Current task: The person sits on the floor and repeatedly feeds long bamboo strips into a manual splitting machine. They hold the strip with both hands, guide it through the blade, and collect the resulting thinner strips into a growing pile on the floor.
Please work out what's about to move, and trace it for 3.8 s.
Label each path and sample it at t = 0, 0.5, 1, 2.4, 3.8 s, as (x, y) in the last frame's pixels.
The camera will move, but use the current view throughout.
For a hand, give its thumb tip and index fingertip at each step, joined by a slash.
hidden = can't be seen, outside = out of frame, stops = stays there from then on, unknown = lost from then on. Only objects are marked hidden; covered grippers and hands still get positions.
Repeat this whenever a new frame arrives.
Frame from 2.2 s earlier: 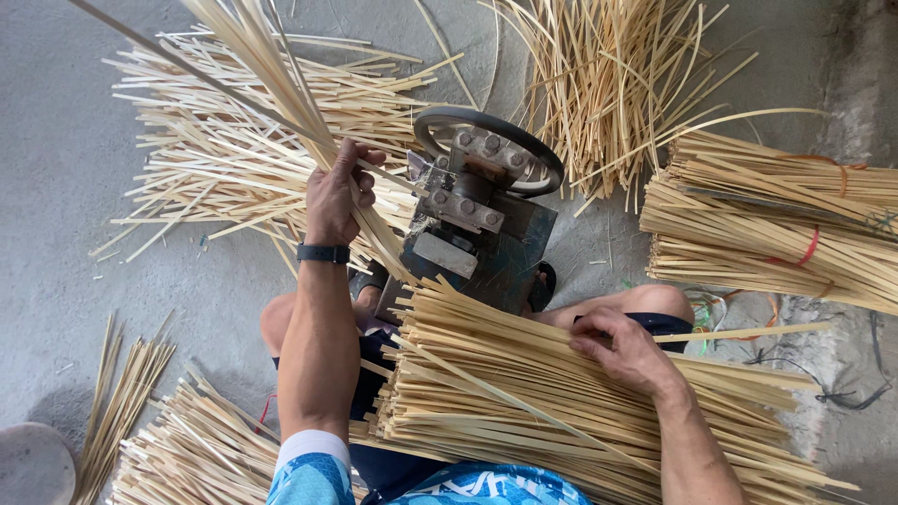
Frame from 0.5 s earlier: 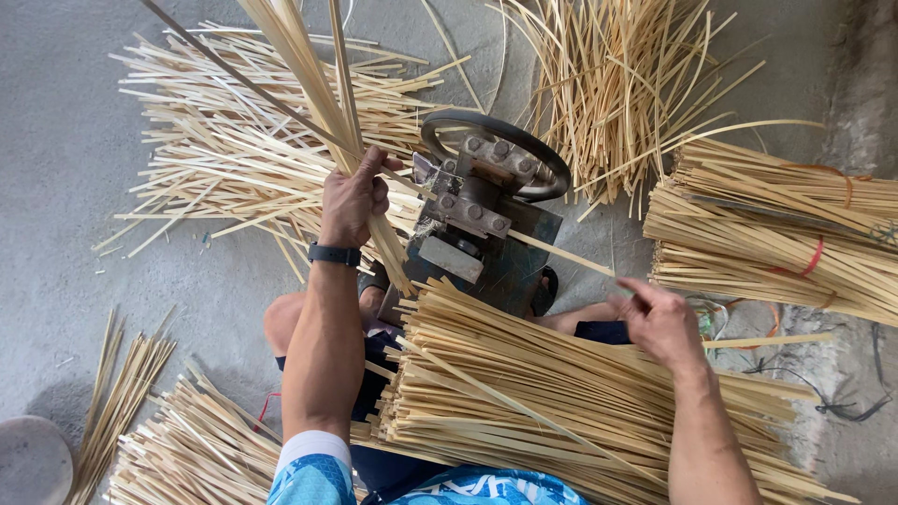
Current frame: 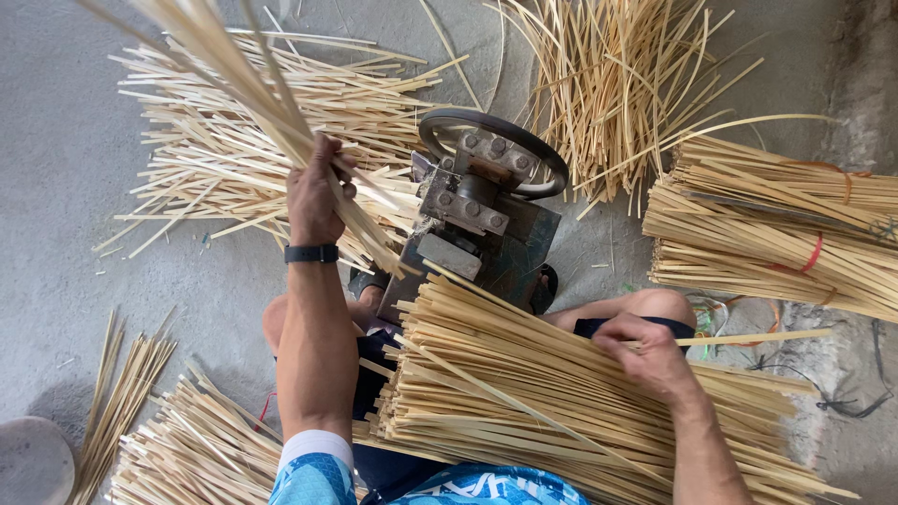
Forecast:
thick bunch of split bamboo strips: (288, 133) (288, 137) (295, 137) (312, 134) (311, 131)
bamboo strip: (617, 345) (616, 335) (622, 332) (231, 100) hidden
left hand: (321, 138)/(338, 148) (313, 135)/(331, 146) (323, 135)/(336, 150) (342, 141)/(353, 149) (349, 144)/(360, 153)
right hand: (597, 344)/(595, 336) (590, 333)/(591, 323) (613, 338)/(610, 330) (611, 339)/(609, 338) (642, 329)/(642, 320)

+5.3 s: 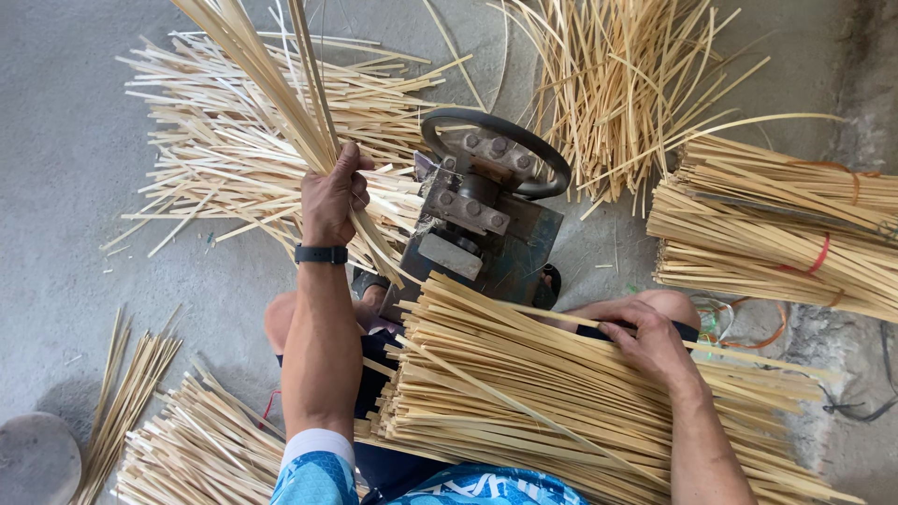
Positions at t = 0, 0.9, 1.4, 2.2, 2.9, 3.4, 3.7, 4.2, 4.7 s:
thick bunch of split bamboo strips: (312, 133) (702, 155) (617, 50) (617, 50) hidden hidden hidden hidden hidden
bamboo strip: hidden hidden hidden hidden (647, 264) (634, 295) (436, 205) (277, 128) (285, 157)
bamboo strip: hidden hidden hidden hidden hidden hidden hidden (636, 376) (737, 350)
left hand: (349, 144)/(357, 155) (524, 338)/(512, 231) (273, 215)/(277, 221) (308, 221)/(313, 218) (397, 209)/(407, 205) (396, 174)/(396, 168) (395, 175)/(410, 173) (382, 166)/(398, 164) (292, 160)/(313, 155)
right hand: (605, 326)/(603, 311) (662, 165)/(663, 154) unknown

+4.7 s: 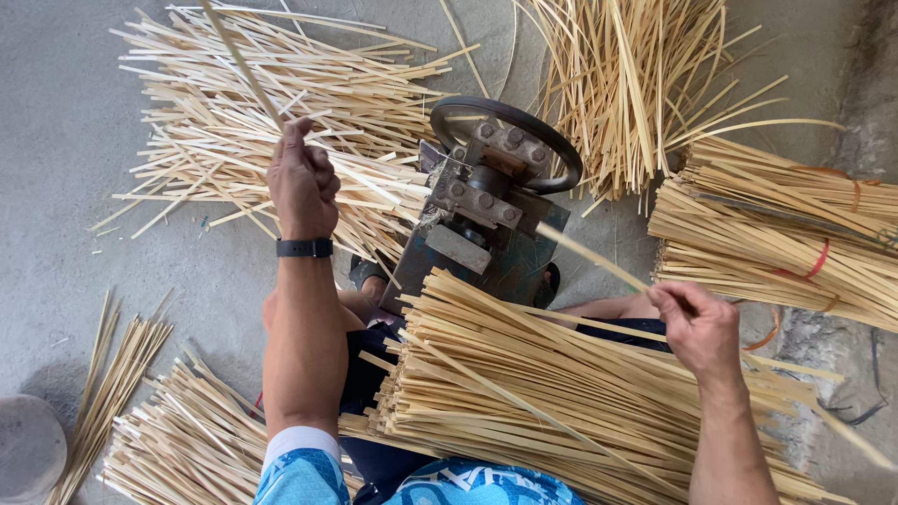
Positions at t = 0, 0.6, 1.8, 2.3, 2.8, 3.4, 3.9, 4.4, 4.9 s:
thin bunch of split bamboo strips: hidden hidden (293, 139) (304, 136) (308, 141) (333, 134) (270, 144) (327, 138) (335, 135)
bamboo strip: (281, 126) (341, 147) hidden hidden hidden hidden hidden hidden hidden
bamboo strip: (716, 334) (678, 313) (299, 102) hidden hidden hidden hidden hidden hidden
bamboo strip: hidden hidden (625, 351) (642, 337) (696, 308) (386, 153) hidden hidden hidden
bamboo strip: hidden hidden hidden hidden hidden hidden (646, 333) (647, 285) (350, 125)
left hand: (288, 130)/(309, 126) (388, 152)/(388, 149) (299, 125)/(324, 118) (309, 124)/(336, 132) (370, 149)/(373, 153) (387, 144)/(401, 143) (303, 132)/(328, 136) (386, 151)/(381, 144) (380, 140)/(394, 141)
right hand: (649, 297)/(648, 291) (588, 262)/(590, 262) (575, 348)/(575, 341) (611, 328)/(612, 318) (631, 285)/(627, 277) (588, 312)/(599, 292) (612, 320)/(607, 314) (589, 264)/(589, 263) (587, 322)/(587, 309)

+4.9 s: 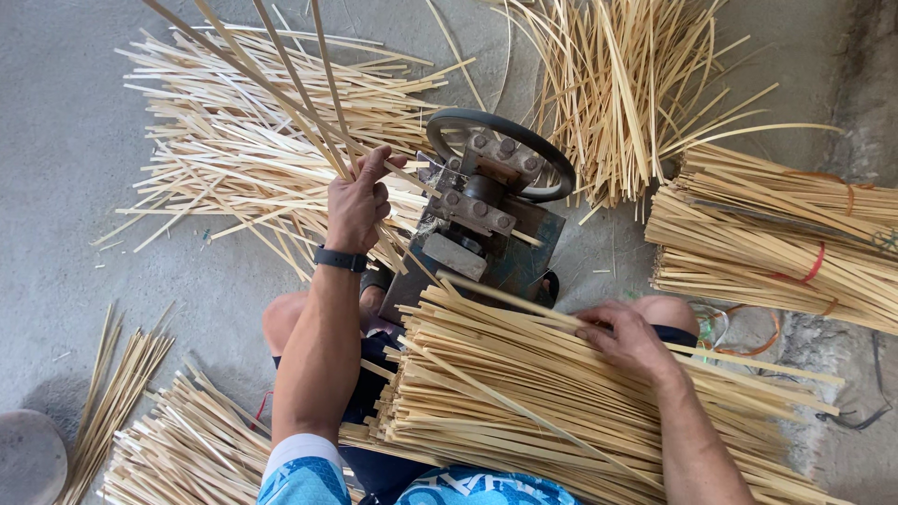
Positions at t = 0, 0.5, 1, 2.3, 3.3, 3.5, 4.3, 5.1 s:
thin bunch of split bamboo strips: (330, 147) (273, 153) (334, 150) (529, 213) (305, 157) (313, 159) (324, 153) (331, 147)
bamboo strip: (631, 337) (684, 336) (605, 275) (597, 257) (556, 251) hidden hidden hidden
bamboo strip: hidden hidden hidden hidden hidden (629, 341) (643, 288) hidden
left hand: (373, 151)/(388, 152) (296, 142)/(323, 142) (389, 166)/(384, 165) (478, 282)/(489, 283) (338, 152)/(352, 158) (349, 152)/(359, 158) (370, 157)/(374, 157) (355, 146)/(373, 151)
right hand: (583, 326)/(583, 313) (635, 318)/(626, 313) (605, 280)/(608, 275) (543, 289)/(548, 253) (601, 290)/(608, 277) (587, 325)/(587, 316) (606, 280)/(611, 268) (575, 350)/(574, 341)

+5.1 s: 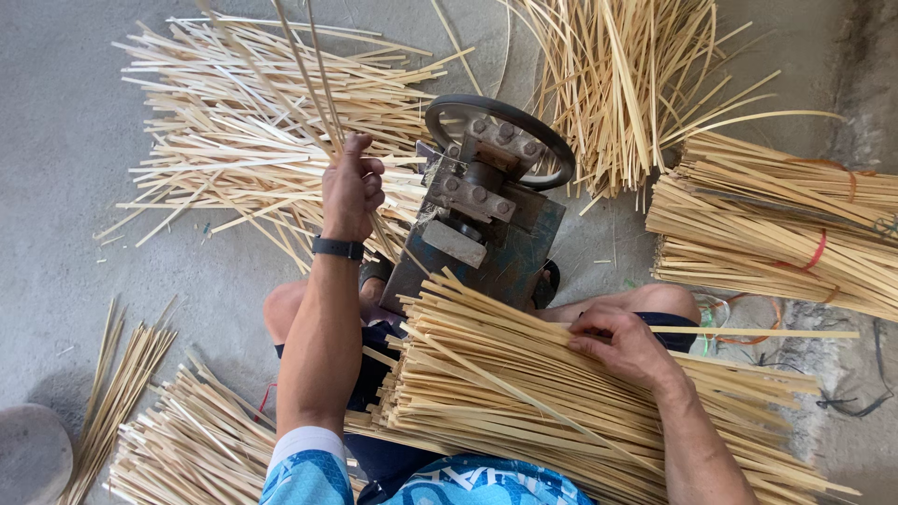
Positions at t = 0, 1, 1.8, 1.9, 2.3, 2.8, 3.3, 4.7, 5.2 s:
thin bunch of split bamboo strips: (330, 137) (317, 133) (346, 138) (344, 137) (302, 131) (306, 135) (322, 134) (264, 135) (293, 129)
bamboo strip: (624, 344) (681, 321) (418, 174) (386, 153) hidden hidden hidden hidden hidden
bamboo strip: hidden hidden hidden hidden (658, 330) (678, 292) (385, 154) hidden hidden
bamboo strip: hidden hidden hidden hidden hidden hidden hidden (683, 296) (541, 238)
left hand: (354, 136)/(372, 141) (338, 132)/(359, 135) (378, 141)/(389, 148) (376, 138)/(389, 141) (332, 129)/(346, 133) (337, 131)/(339, 155) (366, 139)/(378, 142) (309, 126)/(325, 129) (355, 142)/(357, 140)
right hand: (574, 339)/(573, 330) (636, 308)/(631, 303) (600, 281)/(608, 263) (586, 302)/(593, 284) (607, 320)/(605, 312) (603, 269)/(605, 255) (593, 294)/(596, 279) (651, 286)/(654, 274) (582, 264)/(582, 247)

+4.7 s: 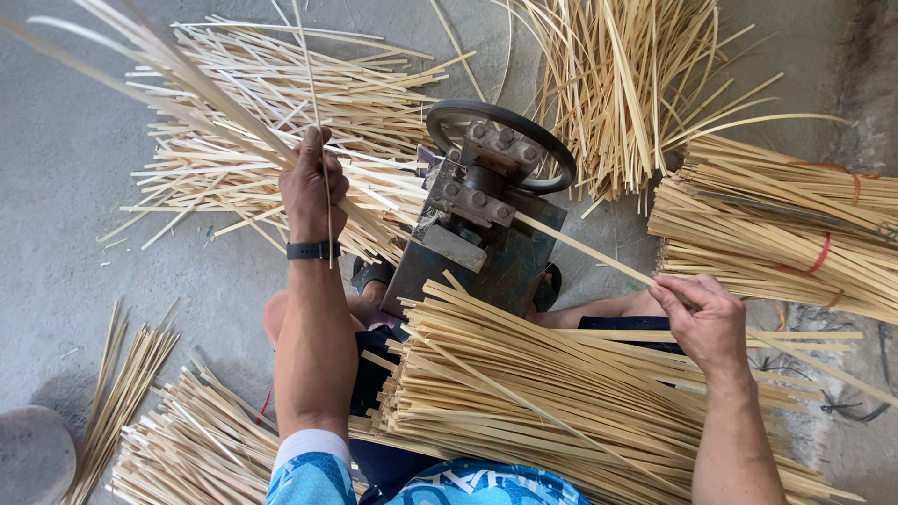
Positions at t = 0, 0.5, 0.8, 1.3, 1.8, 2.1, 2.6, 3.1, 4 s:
thin bunch of split bamboo strips: (267, 140) (296, 134) (325, 130) (208, 130) (312, 170) (324, 178) (317, 178) (251, 185) (361, 176)
bamboo strip: (688, 299) (543, 240) (369, 143) hidden hidden hidden hidden hidden hidden
bamboo strip: hidden hidden hidden hidden (398, 156) (408, 164) (610, 239) (661, 276) (492, 165)
left hand: (311, 131)/(327, 134) (357, 146)/(359, 144) (373, 137)/(381, 152) (260, 129)/(271, 114) (353, 235)/(368, 227) (354, 254)/(381, 255) (349, 225)/(364, 217) (289, 201)/(319, 205) (379, 265)/(394, 275)
right hand: (655, 289)/(658, 277) (585, 267)/(586, 250) (595, 268)/(597, 249) (590, 278)/(593, 264) (441, 227)/(433, 200) (439, 231)/(429, 203) (596, 238)/(600, 234) (603, 260)/(610, 261) (483, 277)/(494, 229)

